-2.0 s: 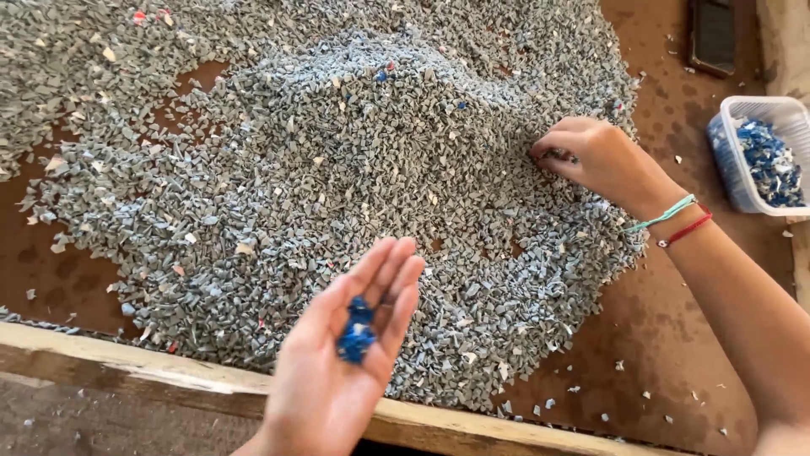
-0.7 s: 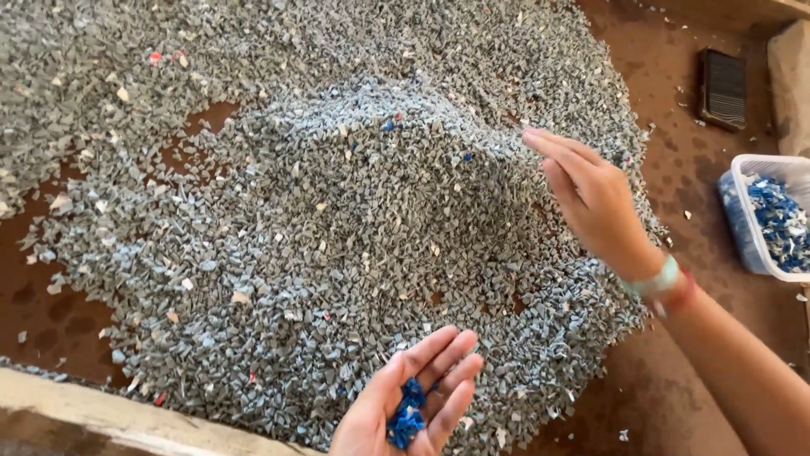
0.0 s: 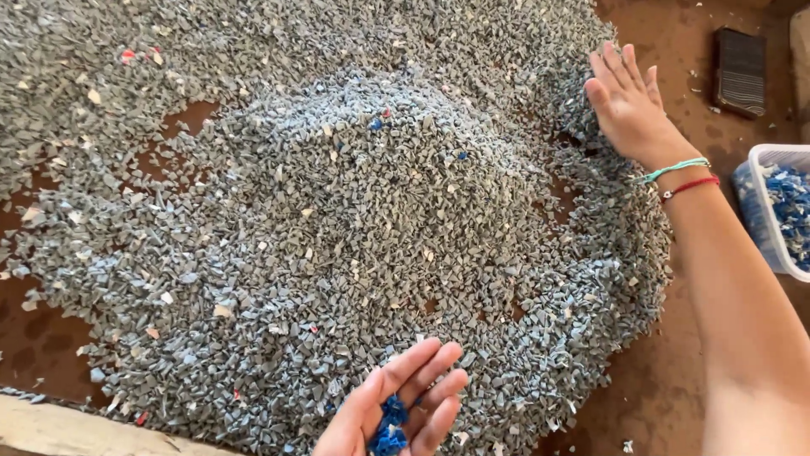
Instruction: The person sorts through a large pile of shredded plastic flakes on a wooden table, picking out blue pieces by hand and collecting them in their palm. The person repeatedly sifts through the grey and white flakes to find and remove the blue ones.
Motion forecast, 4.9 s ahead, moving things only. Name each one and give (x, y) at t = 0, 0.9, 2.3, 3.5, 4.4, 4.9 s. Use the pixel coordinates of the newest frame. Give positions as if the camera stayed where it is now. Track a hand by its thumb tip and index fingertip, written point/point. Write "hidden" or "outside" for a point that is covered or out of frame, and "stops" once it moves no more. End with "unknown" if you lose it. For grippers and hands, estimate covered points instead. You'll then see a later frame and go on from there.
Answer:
handful of blue plastic flakes: (390, 427) (386, 432) (384, 428) (407, 442) (145, 409) (85, 417)
left hand: (379, 368)/(434, 352) (379, 369)/(432, 347) (371, 365)/(428, 338) (411, 378)/(462, 360) (134, 347)/(191, 301) (87, 349)/(153, 308)
right hand: (585, 85)/(590, 55) (578, 228)/(571, 209) (562, 233)/(551, 213) outside/(414, 445) (277, 359)/(254, 262) (313, 439)/(286, 328)

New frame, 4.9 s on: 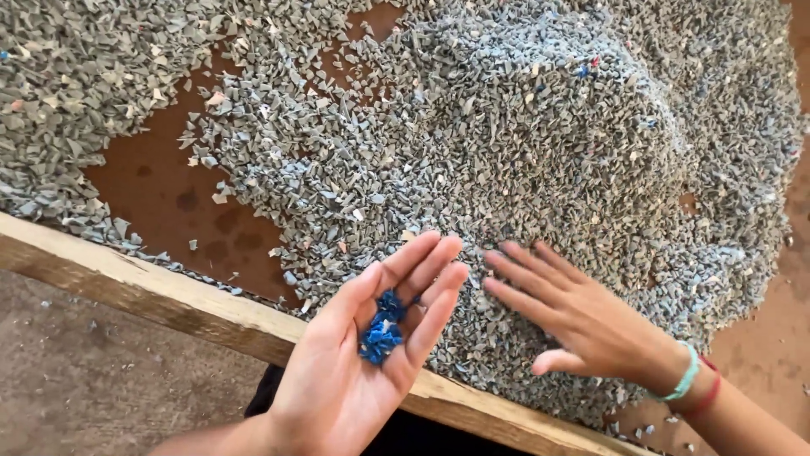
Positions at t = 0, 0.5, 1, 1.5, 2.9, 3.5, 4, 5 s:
handful of blue plastic flakes: (382, 329) (407, 323) (425, 318) (471, 352) (426, 322) stops
left hand: (375, 267)/(432, 237) (414, 261)/(472, 242) (431, 260)/(485, 243) (484, 294)/(536, 283) (434, 262)/(489, 246) (433, 267)/(488, 251) (429, 264)/(487, 248) (437, 261)/(487, 245)
right hand: (528, 373)/(485, 270) (535, 249)/(531, 226) (530, 235)/(529, 223) (534, 396)/(500, 356) (587, 184)/(582, 172) (551, 177)/(544, 151) (516, 183)/(515, 160) (497, 264)/(482, 227)

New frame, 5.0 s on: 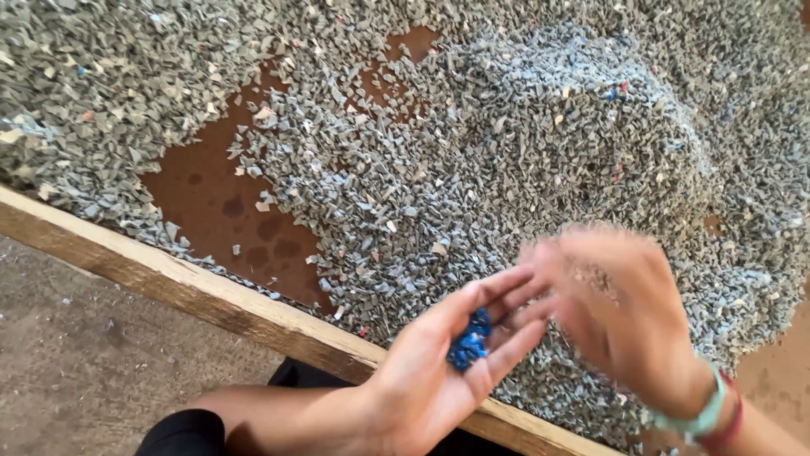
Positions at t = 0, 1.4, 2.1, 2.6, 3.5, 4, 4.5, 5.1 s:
handful of blue plastic flakes: (470, 341) (337, 278) (331, 277) (406, 317) (376, 280) (377, 284) (392, 294) (363, 287)
left hand: (480, 283)/(528, 269) (328, 220)/(381, 193) (320, 218)/(378, 190) (414, 254)/(460, 236) (378, 221)/(433, 205) (376, 224)/(432, 205) (397, 234)/(444, 211) (367, 227)/(420, 200)
right hand: (539, 288)/(525, 252) (497, 147)/(494, 126) (467, 105)/(468, 90) (449, 334)/(422, 321) (464, 96)/(465, 78) (475, 105)/(481, 98) (508, 200)/(502, 192) (548, 162)/(554, 158)

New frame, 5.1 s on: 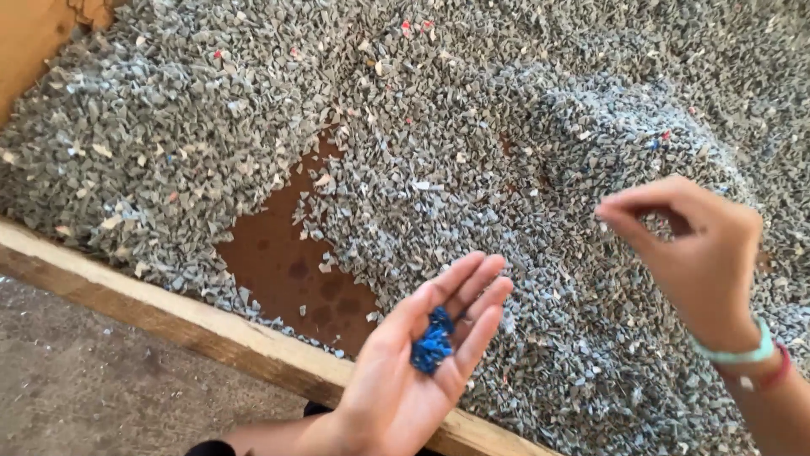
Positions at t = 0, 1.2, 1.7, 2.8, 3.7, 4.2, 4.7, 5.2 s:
handful of blue plastic flakes: (433, 342) (433, 352) (435, 350) (448, 350) (432, 349) stops
left hand: (433, 284)/(481, 255) (425, 296)/(478, 280) (429, 292)/(482, 276) (448, 292)/(491, 270) (427, 291)/(475, 272) (424, 289)/(474, 269) (427, 291)/(477, 270) (433, 288)/(481, 269)
right hand: (601, 215)/(606, 211) (410, 197)/(424, 104) (463, 108)/(467, 84) (507, 336)/(472, 307) (574, 201)/(572, 173) (636, 194)/(625, 179) (580, 229)/(579, 192) (609, 245)/(621, 237)

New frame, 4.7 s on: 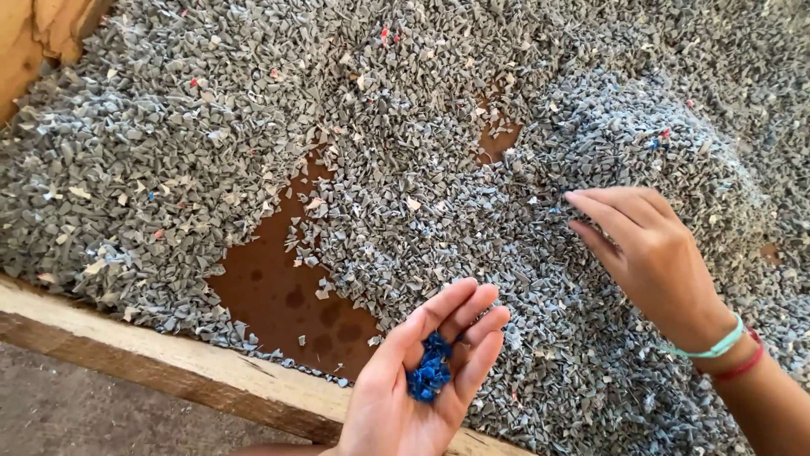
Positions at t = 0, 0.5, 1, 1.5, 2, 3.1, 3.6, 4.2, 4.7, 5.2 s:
handful of blue plastic flakes: (429, 369) (430, 365) (437, 366) (448, 370) (436, 361) (436, 365) (448, 370) (447, 374) stops
left hand: (419, 311)/(471, 285) (426, 308)/(475, 283) (432, 307)/(479, 280) (448, 314)/(495, 289) (436, 303)/(483, 280) (432, 308)/(478, 283) (446, 314)/(489, 290) (443, 317)/(487, 292) (434, 310)/(485, 293) (433, 314)/(482, 293)
right hand: (574, 234)/(571, 197) (605, 252)/(617, 242) (568, 249)/(567, 215) outside/(494, 406) (560, 199)/(565, 183) (568, 205)/(574, 195) (529, 329)/(548, 311) (504, 364)/(507, 354) (556, 141)/(557, 120) (549, 140)/(555, 126)

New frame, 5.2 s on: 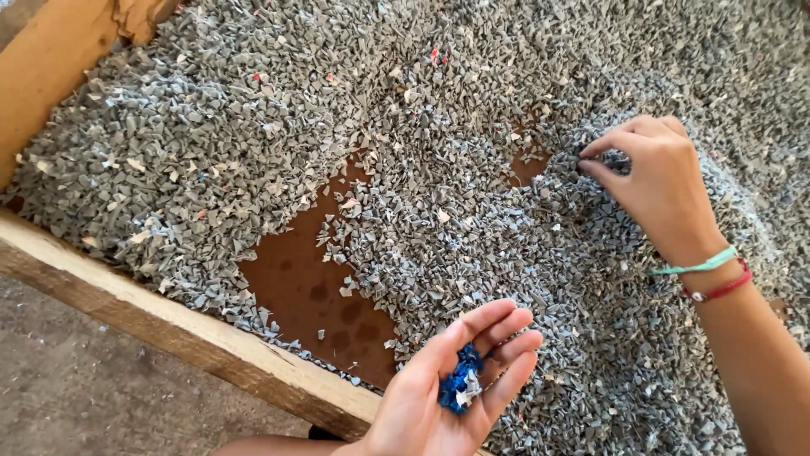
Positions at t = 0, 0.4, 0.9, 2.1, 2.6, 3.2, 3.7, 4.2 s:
left hand: (459, 321)/(507, 307) (460, 322)/(502, 302) (454, 315)/(492, 291) (459, 313)/(497, 290) (466, 322)/(501, 304) (455, 334)/(498, 327) (450, 343)/(492, 346) (452, 341)/(495, 343)
right hand: (581, 170)/(588, 157) (611, 219)/(598, 213) (595, 250)/(588, 220) (532, 261)/(527, 245) (516, 431)/(489, 402) (535, 175)/(597, 123) (467, 165)/(512, 98) (582, 144)/(581, 126)

